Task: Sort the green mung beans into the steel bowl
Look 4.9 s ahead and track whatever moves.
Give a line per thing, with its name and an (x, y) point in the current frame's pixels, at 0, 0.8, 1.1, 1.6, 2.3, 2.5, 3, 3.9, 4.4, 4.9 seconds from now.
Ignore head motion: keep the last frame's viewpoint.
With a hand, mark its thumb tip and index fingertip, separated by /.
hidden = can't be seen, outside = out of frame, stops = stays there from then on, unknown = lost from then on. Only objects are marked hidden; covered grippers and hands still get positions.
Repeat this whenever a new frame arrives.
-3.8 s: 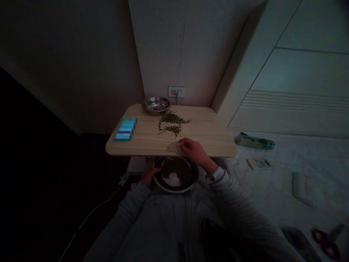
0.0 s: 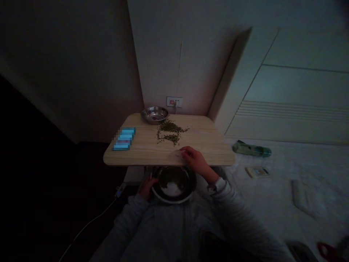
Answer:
clear plastic scraper: (176, 155) (183, 146) (181, 150) (182, 150) (185, 154) (184, 154) (182, 157) (185, 154) (183, 154) (181, 156)
right hand: (184, 153)/(180, 151) (191, 144)/(187, 142) (189, 147)/(185, 145) (189, 148)/(185, 146) (191, 151)/(187, 150) (192, 153)/(188, 151) (190, 156)/(186, 154) (192, 152)/(189, 151) (191, 153)/(188, 151) (189, 154)/(185, 152)

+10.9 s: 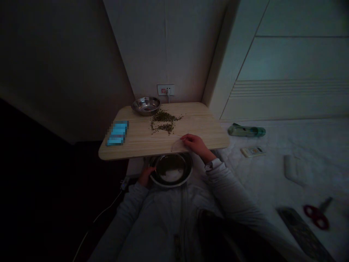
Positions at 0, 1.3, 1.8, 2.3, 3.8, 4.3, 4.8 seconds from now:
clear plastic scraper: (177, 145) (147, 148) (176, 139) (187, 124) (178, 121) (178, 123) (174, 126)
right hand: (184, 142)/(180, 140) (151, 148)/(149, 147) (181, 137)/(180, 138) (192, 123)/(191, 120) (184, 122)/(183, 122) (183, 122)/(182, 123) (180, 127)/(179, 127)

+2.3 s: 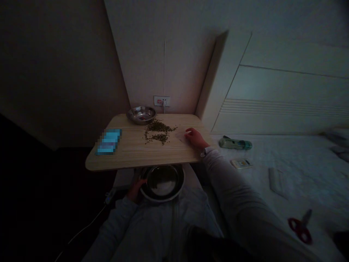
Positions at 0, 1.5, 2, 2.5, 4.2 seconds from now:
clear plastic scraper: (181, 135) (172, 132) (172, 134) (168, 137) (160, 156)
right hand: (186, 135)/(185, 132) (178, 133)/(177, 133) (177, 134)/(176, 134) (174, 138)/(173, 138) (167, 165)/(164, 164)

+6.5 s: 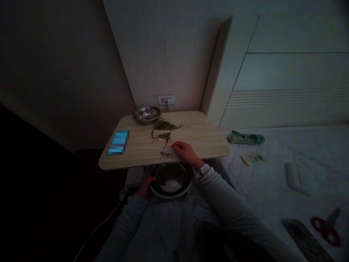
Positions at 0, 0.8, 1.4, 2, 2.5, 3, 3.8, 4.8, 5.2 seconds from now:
clear plastic scraper: (167, 151) (167, 152) (165, 155) (169, 148) (169, 148) (176, 146) (178, 149) (178, 148) (175, 151)
right hand: (174, 147)/(171, 148) (172, 148)/(170, 149) (170, 150)/(168, 150) (174, 145)/(173, 146) (175, 144)/(173, 145) (182, 141)/(180, 143) (184, 144)/(182, 147) (184, 144)/(183, 146) (181, 147)/(180, 149)

